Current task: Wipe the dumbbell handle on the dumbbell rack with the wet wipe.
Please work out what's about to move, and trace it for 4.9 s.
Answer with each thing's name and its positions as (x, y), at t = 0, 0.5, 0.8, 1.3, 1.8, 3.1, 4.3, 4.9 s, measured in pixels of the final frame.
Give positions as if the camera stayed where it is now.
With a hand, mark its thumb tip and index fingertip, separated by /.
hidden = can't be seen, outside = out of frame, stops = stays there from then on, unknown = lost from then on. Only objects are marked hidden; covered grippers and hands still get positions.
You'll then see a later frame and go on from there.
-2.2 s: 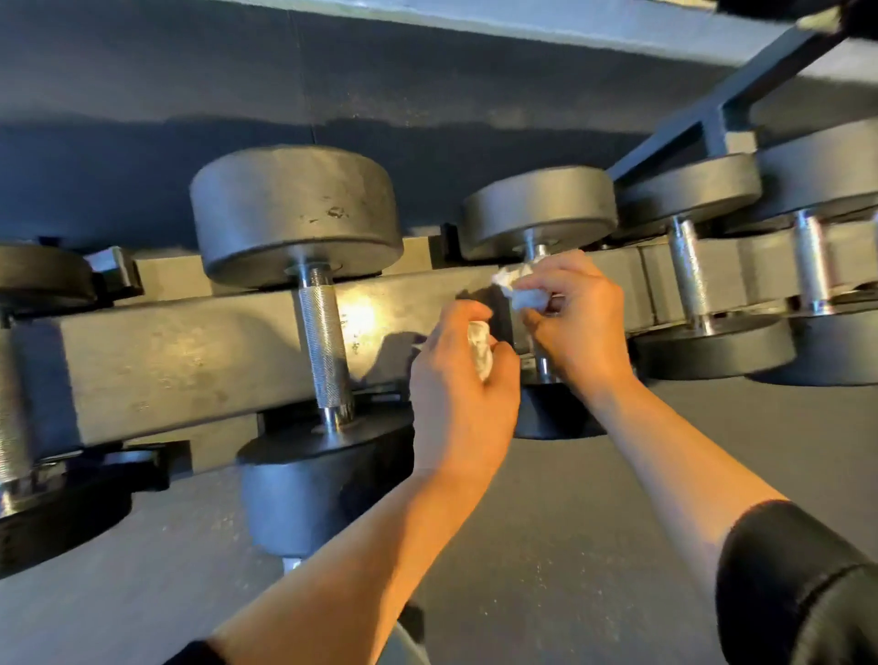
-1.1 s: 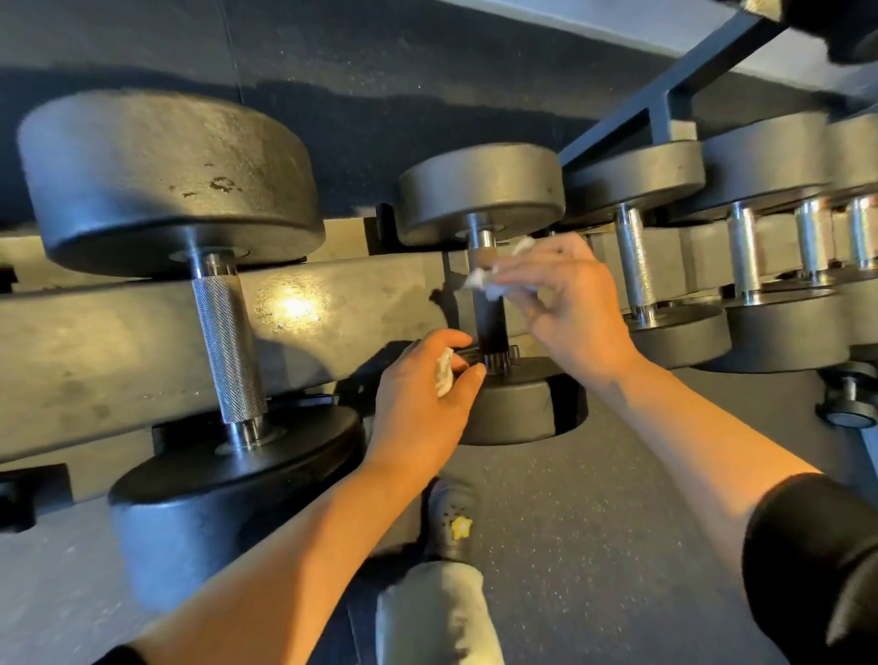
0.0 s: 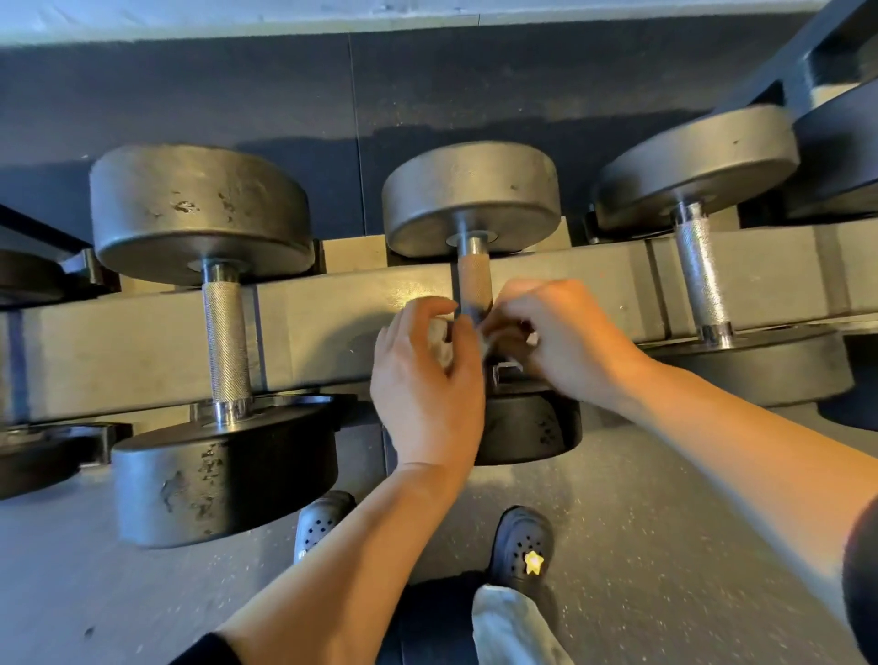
crumpled white wet wipe: (491, 337) (482, 316) (500, 350) (511, 278) (505, 353) (696, 233) (708, 260) (710, 238)
balled-up white wipe: (440, 341) (466, 349) (471, 349) (462, 349) (455, 348) (682, 329) (664, 337) (667, 332)
left hand: (460, 317)/(460, 314) (483, 334)/(479, 328) (492, 340)/(484, 339) (479, 340)/(480, 333) (469, 341)/(474, 335) (743, 328)/(694, 268) (751, 346)/(674, 303) (753, 345)/(684, 305)
right hand: (493, 340)/(477, 334) (486, 324)/(485, 322) (509, 353)/(496, 345) (507, 275)/(501, 262) (501, 338)/(500, 349) (694, 245)/(686, 226) (709, 271)/(699, 253) (714, 236)/(714, 227)

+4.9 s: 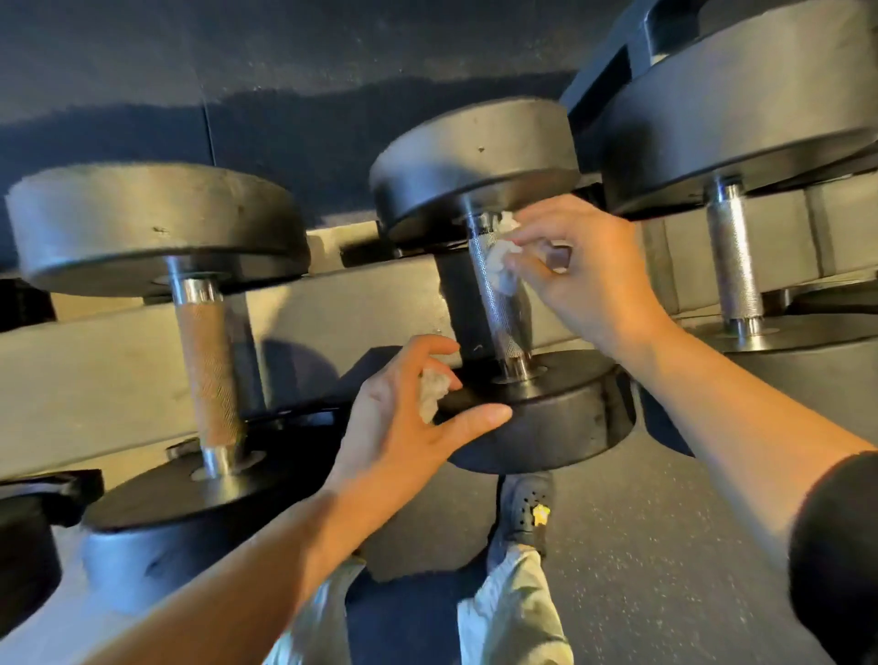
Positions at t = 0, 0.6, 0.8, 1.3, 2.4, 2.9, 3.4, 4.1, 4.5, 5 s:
crumpled white wet wipe: (503, 258) (544, 307) (541, 289) (518, 277) (544, 276) (605, 289) (756, 220) (770, 300) (736, 228) (775, 204)
balled-up white wipe: (432, 391) (519, 335) (508, 340) (496, 347) (504, 346) (555, 324) (725, 318) (722, 339) stops
left hand: (508, 414)/(468, 345) (546, 312)/(540, 310) (525, 325)/(527, 317) (499, 336)/(525, 330) (520, 332)/(525, 333) (575, 301)/(566, 296) (813, 305)/(741, 297) (838, 356)/(749, 319) (832, 354)/(743, 326) (838, 355)/(747, 327)
right hand: (507, 255)/(506, 244) (548, 301)/(549, 304) (543, 288)/(547, 281) (515, 286)/(511, 278) (540, 278)/(538, 247) (597, 289)/(594, 290) (774, 235)/(752, 213) (756, 302)/(729, 299) (748, 247)/(735, 236) (776, 226)/(783, 211)

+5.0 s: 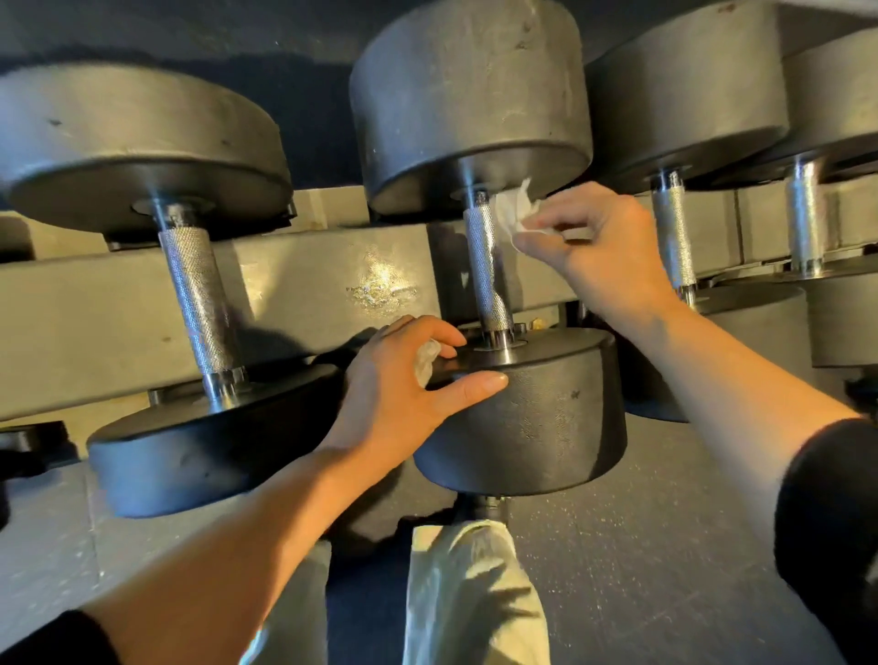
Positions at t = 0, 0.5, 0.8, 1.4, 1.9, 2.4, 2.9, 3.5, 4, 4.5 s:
crumpled white wet wipe: (513, 213) (516, 284) (512, 226) (517, 257) (511, 281) (521, 295) (594, 233) (657, 207) (684, 282) (678, 210)
balled-up white wipe: (427, 361) (469, 323) (524, 317) (526, 321) (522, 324) (527, 322) (659, 291) (675, 325) (682, 335) (679, 336)
left hand: (509, 378)/(473, 341) (534, 307)/(480, 290) (550, 298)/(529, 299) (554, 295)/(526, 307) (545, 299)/(521, 310) (556, 293)/(522, 309) (693, 276)/(665, 244) (728, 333)/(688, 279) (725, 338)/(701, 301) (722, 337)/(698, 305)
right hand: (516, 237)/(521, 220) (515, 301)/(513, 277) (512, 229)/(504, 214) (516, 255)/(512, 241) (507, 290)/(522, 272) (506, 291)/(511, 279) (590, 233)/(585, 215) (668, 214)/(653, 204) (682, 288)/(675, 277) (688, 215)/(684, 201)

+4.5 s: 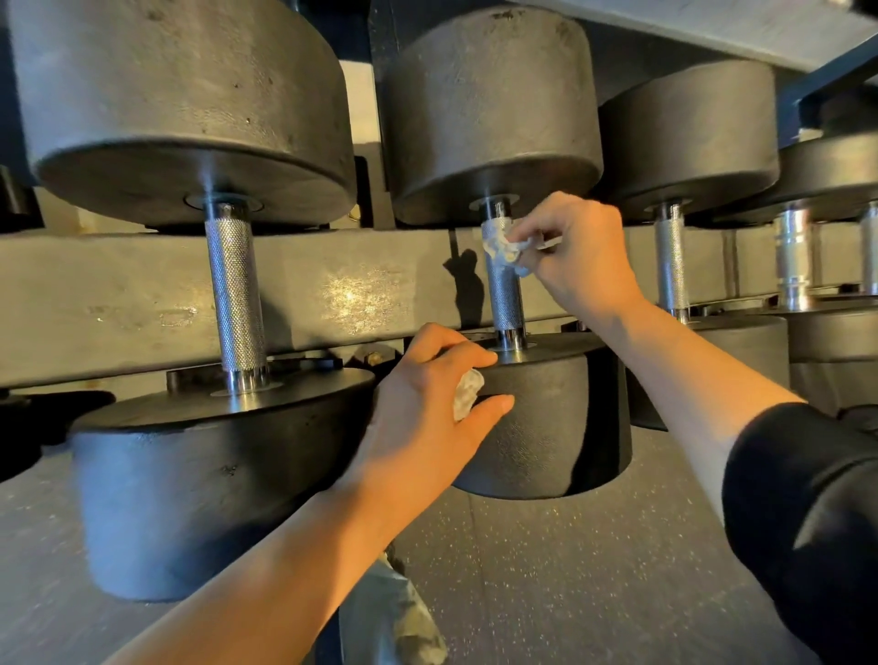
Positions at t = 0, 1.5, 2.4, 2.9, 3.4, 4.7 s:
crumpled white wet wipe: (503, 244) (530, 236) (489, 252) (492, 319) (669, 246) (671, 253)
balled-up white wipe: (466, 392) (519, 322) (517, 324) (462, 352) (690, 316) (704, 307)
left hand: (510, 397)/(494, 356) (536, 306)/(530, 315) (531, 298)/(528, 319) (464, 334)/(465, 319) (707, 299)/(704, 285) (723, 277)/(701, 295)
right hand: (515, 251)/(509, 235) (529, 238)/(526, 224) (504, 262)/(492, 277) (520, 322)/(504, 324) (683, 255)/(663, 229) (678, 259)/(665, 252)

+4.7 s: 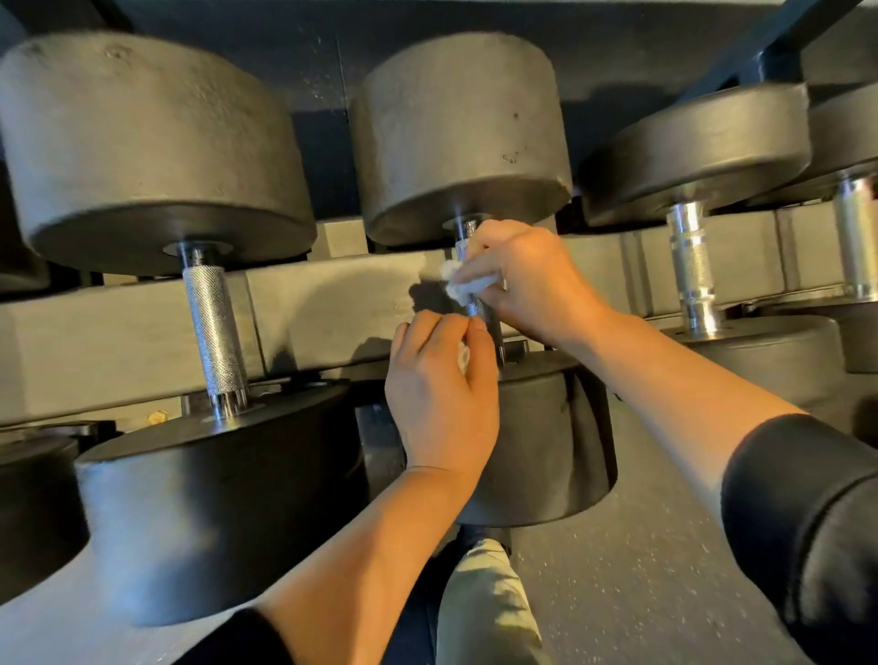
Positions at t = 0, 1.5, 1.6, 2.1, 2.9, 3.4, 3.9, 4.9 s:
crumpled white wet wipe: (466, 282) (511, 264) (496, 262) (521, 289) (635, 275) (664, 218) (691, 287) (719, 226)
balled-up white wipe: (464, 357) (485, 325) (487, 329) (496, 333) (532, 310) (679, 320) (680, 323) (744, 293)
left hand: (470, 319)/(474, 339) (494, 302)/(500, 339) (498, 306)/(497, 341) (517, 305)/(496, 334) (542, 284)/(535, 287) (684, 299)/(685, 299) (688, 302)/(690, 304) (763, 260)/(718, 236)
right hand: (477, 289)/(457, 282) (514, 269)/(510, 246) (499, 277)/(492, 259) (524, 282)/(514, 269) (631, 276)/(627, 256) (700, 243)/(672, 239) (714, 289)/(691, 280) (739, 228)/(720, 218)

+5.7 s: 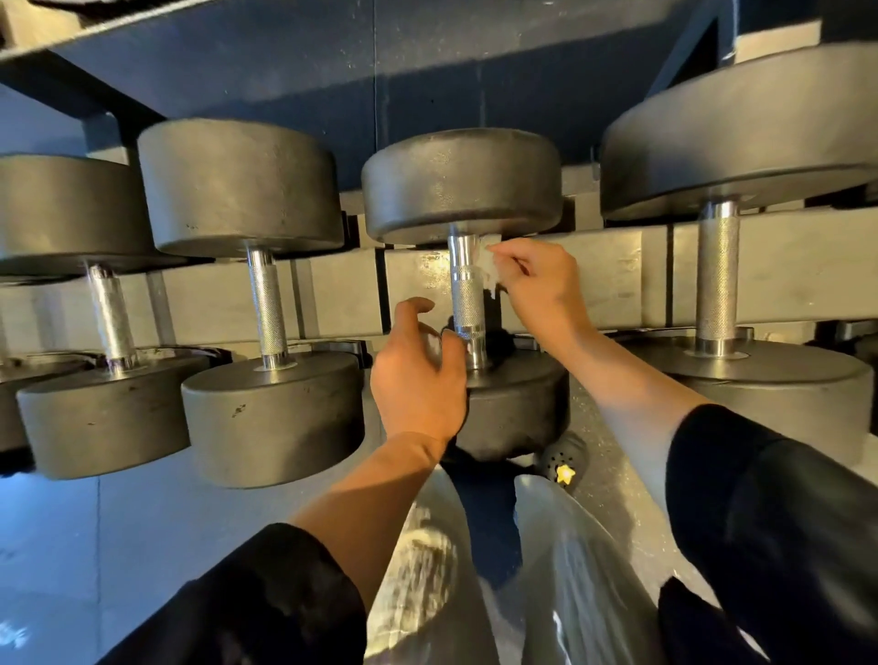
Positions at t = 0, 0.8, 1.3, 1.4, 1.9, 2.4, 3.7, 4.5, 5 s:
crumpled white wet wipe: (488, 263) (519, 319) (679, 238) (680, 236) (691, 335) (705, 297) (754, 303) (780, 327) outside
balled-up white wipe: (432, 347) (436, 347) (634, 358) (639, 362) (634, 366) (623, 356) (711, 330) (706, 332) outside
left hand: (447, 326)/(434, 304) (452, 328)/(434, 306) (688, 347)/(660, 309) (693, 361)/(662, 323) (687, 365)/(662, 332) (697, 361)/(657, 317) (719, 315)/(713, 311) (714, 315)/(711, 308) outside
right hand: (495, 257)/(483, 249) (514, 328)/(515, 303) (732, 276)/(683, 237) (726, 274)/(685, 245) (716, 341)/(689, 325) (716, 301)/(704, 303) (762, 300)/(748, 292) (776, 328)/(779, 319) outside

